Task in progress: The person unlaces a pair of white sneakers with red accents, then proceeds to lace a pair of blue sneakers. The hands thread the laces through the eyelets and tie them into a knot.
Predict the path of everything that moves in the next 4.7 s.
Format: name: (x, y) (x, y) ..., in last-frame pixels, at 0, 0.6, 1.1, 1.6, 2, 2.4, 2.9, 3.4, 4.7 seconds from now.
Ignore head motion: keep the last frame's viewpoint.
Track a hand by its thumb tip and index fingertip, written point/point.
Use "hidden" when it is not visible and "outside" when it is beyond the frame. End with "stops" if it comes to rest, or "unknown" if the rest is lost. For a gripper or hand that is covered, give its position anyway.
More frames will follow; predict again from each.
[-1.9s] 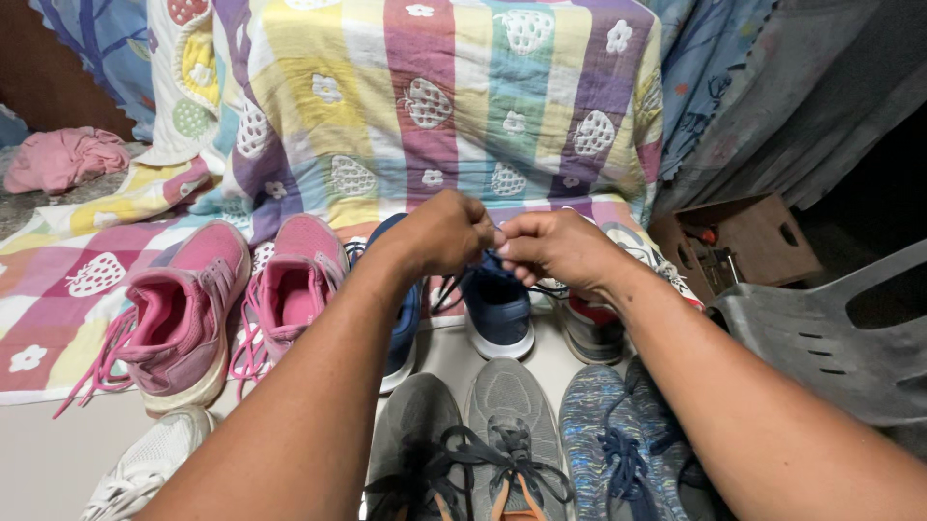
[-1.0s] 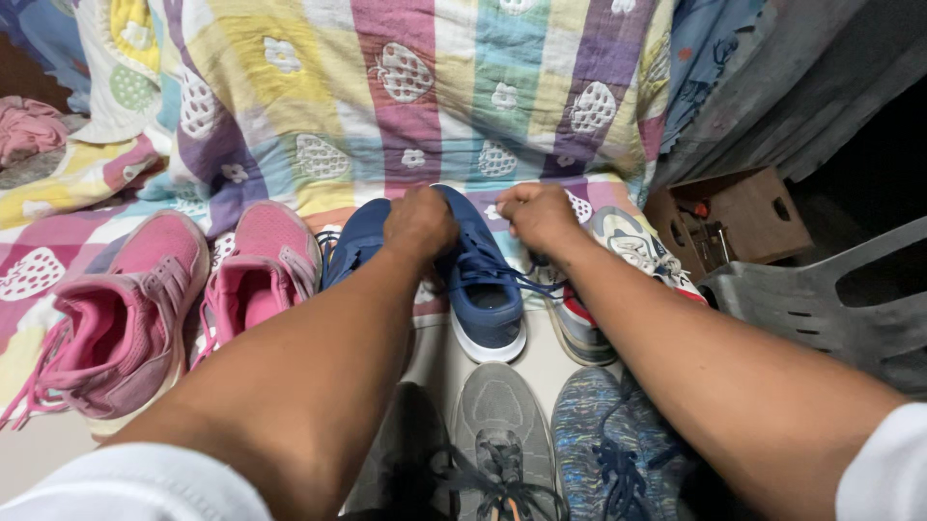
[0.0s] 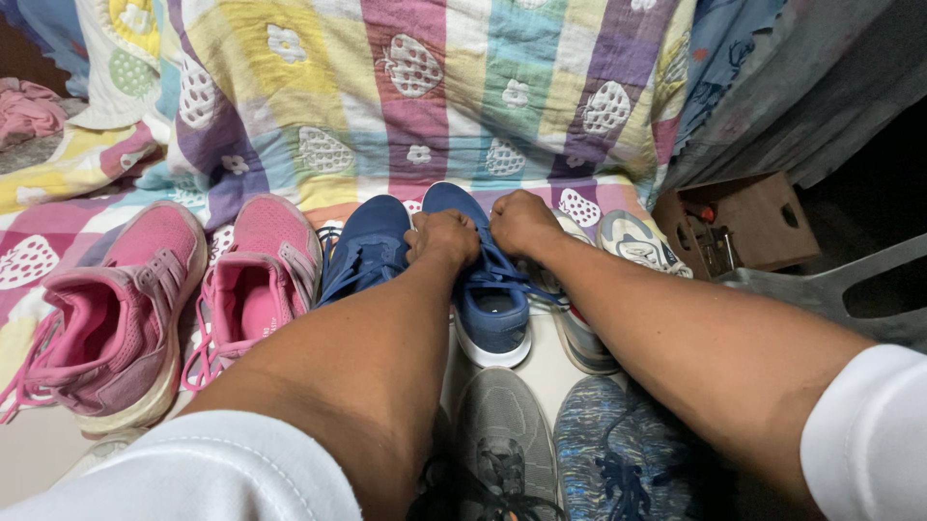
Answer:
navy blue shoelace: (498, 266) (500, 264) (487, 269) (475, 266) (471, 258) (474, 234) (491, 258) (477, 258) (458, 254)
left hand: (472, 228)/(468, 223) (470, 224)/(462, 217) (469, 222)/(442, 217) (453, 203)/(429, 204) (404, 132)/(405, 150) (445, 140)/(447, 151) (467, 247)/(428, 236) (455, 234)/(434, 239) (434, 237)/(428, 237)
right hand: (497, 222)/(495, 224) (487, 234)/(487, 232) (477, 235)/(484, 223) (477, 236)/(486, 211) (494, 224)/(504, 218) (464, 172)/(459, 170) (474, 202)/(474, 202) (462, 232)/(463, 232) (454, 245)/(458, 230)

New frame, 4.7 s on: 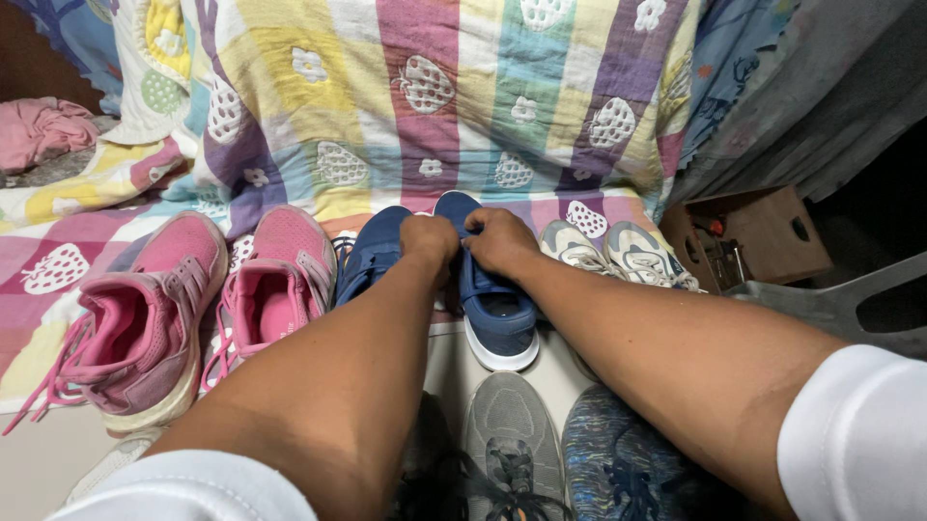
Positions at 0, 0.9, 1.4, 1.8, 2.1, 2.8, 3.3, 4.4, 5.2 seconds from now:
navy blue shoelace: (468, 252) (440, 259) (459, 254) (422, 252) (424, 263) (449, 237) (400, 249) (339, 185) (338, 204)
left hand: (446, 236)/(439, 236) (297, 149)/(299, 159) (418, 231)/(413, 228) (270, 185)/(284, 183) (332, 179)/(332, 185) (288, 182)/(295, 184) (374, 225)/(375, 228) (313, 147)/(322, 146) (173, 117)/(176, 95)
right hand: (465, 242)/(469, 228) (496, 264)/(505, 253) (498, 267)/(506, 256) (504, 273)/(518, 265) (501, 269)/(510, 267) (540, 214)/(544, 213) (430, 268)/(401, 235) (507, 224)/(517, 207) (502, 273)/(520, 261)

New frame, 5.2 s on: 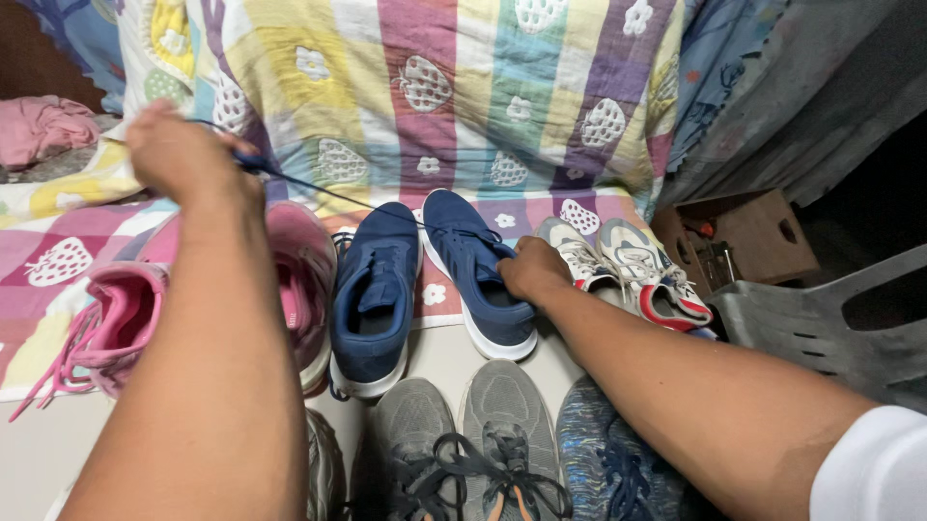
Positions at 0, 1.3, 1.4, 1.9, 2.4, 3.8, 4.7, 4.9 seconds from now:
navy blue shoelace: (340, 197) (459, 233) (464, 235) (451, 236) (426, 235) (457, 200) (486, 236) (499, 230)
left hand: (183, 110)/(186, 89) (426, 210)/(428, 196) (441, 230)/(441, 217) (414, 227)/(408, 226) (375, 211)/(349, 205) (473, 148)/(477, 136) (467, 234)/(468, 237) (485, 233)/(482, 240)
right hand: (499, 265)/(517, 255) (498, 262)/(514, 253) (500, 262)/(516, 250) (511, 261)/(521, 248) (506, 264)/(522, 256) (473, 220)/(495, 184) (539, 209)/(531, 198) (511, 210)/(493, 194)

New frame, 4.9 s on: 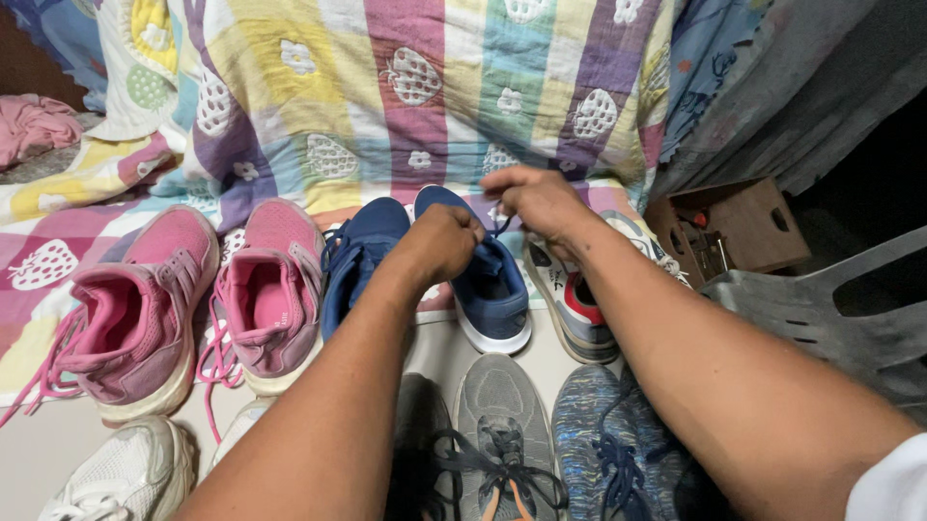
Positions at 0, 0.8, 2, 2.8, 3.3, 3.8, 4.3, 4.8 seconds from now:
navy blue shoelace: (495, 227) (480, 238) (498, 234) (502, 246) (488, 220) (483, 233) (482, 241) (483, 243)
left hand: (481, 230)/(479, 237) (482, 243)/(449, 243) (441, 248)/(435, 252) (439, 201)/(442, 200) (449, 175)/(443, 168) (445, 201)/(434, 188) (454, 239)/(440, 242) (444, 253)/(439, 260)
right hand: (507, 207)/(489, 191) (488, 239)/(494, 237) (565, 197)/(576, 196) (538, 197)/(550, 165) (472, 176)/(476, 181) (464, 207)/(461, 203) (465, 238)/(467, 238) (455, 240)/(453, 235)

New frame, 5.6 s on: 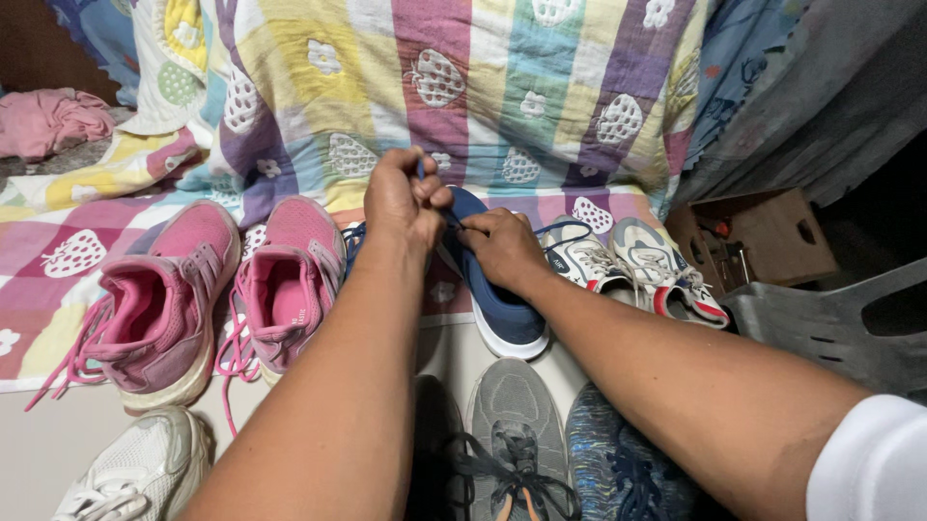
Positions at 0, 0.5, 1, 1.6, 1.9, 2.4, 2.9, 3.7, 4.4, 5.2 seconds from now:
navy blue shoelace: (450, 219) (459, 261) (437, 231) (455, 261) (442, 236) (443, 273) (453, 240) (497, 234) (482, 234) (510, 234)
left hand: (418, 150)/(422, 156) (454, 227)/(450, 240) (410, 150)/(418, 128) (447, 243)/(443, 252) (429, 190)/(439, 207) (430, 236)/(426, 219) (484, 129)/(496, 120) (493, 196)/(482, 211) (461, 186)/(461, 194) (489, 194)/(486, 200)
right hand: (465, 235)/(467, 226) (469, 252)/(454, 259) (458, 238)/(453, 240) (476, 266)/(461, 263) (474, 262)/(457, 258) (474, 265)/(458, 260) (463, 260)/(461, 244) (508, 224)/(507, 209) (500, 246)/(505, 218) (514, 242)/(516, 247)

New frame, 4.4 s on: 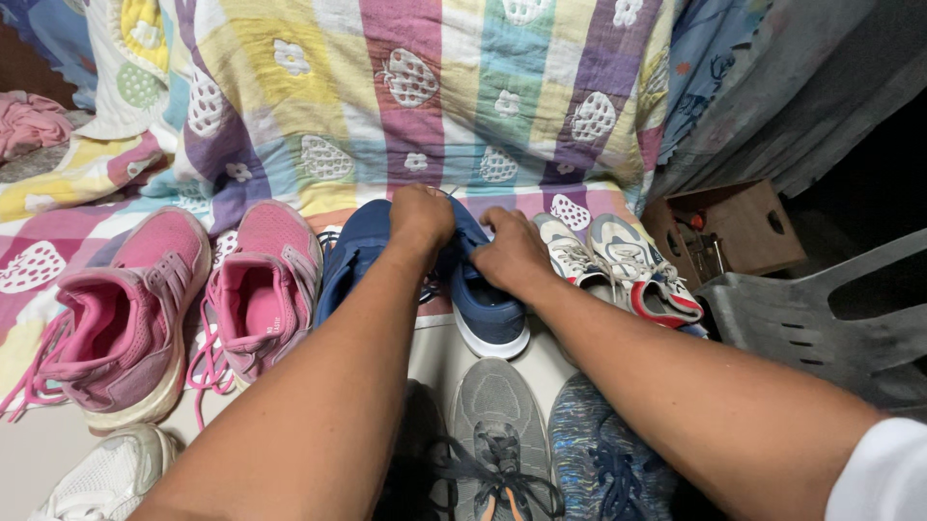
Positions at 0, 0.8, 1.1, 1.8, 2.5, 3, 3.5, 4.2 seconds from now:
navy blue shoelace: (462, 239) (490, 238) (490, 232) (488, 231) (486, 233) (488, 226) (467, 241) (463, 239)
left hand: (439, 191)/(440, 198) (467, 198)/(465, 204) (476, 234)/(470, 231) (475, 227)/(473, 226) (480, 230)/(478, 228) (466, 241)/(453, 213) (461, 252)/(411, 202) (473, 249)/(405, 220)
right hand: (480, 250)/(484, 222) (494, 246)/(497, 251) (496, 240)/(491, 234) (500, 234)/(494, 231) (497, 223)/(486, 231) (528, 209)/(519, 206) (487, 247)/(492, 251) (482, 246)/(484, 245)

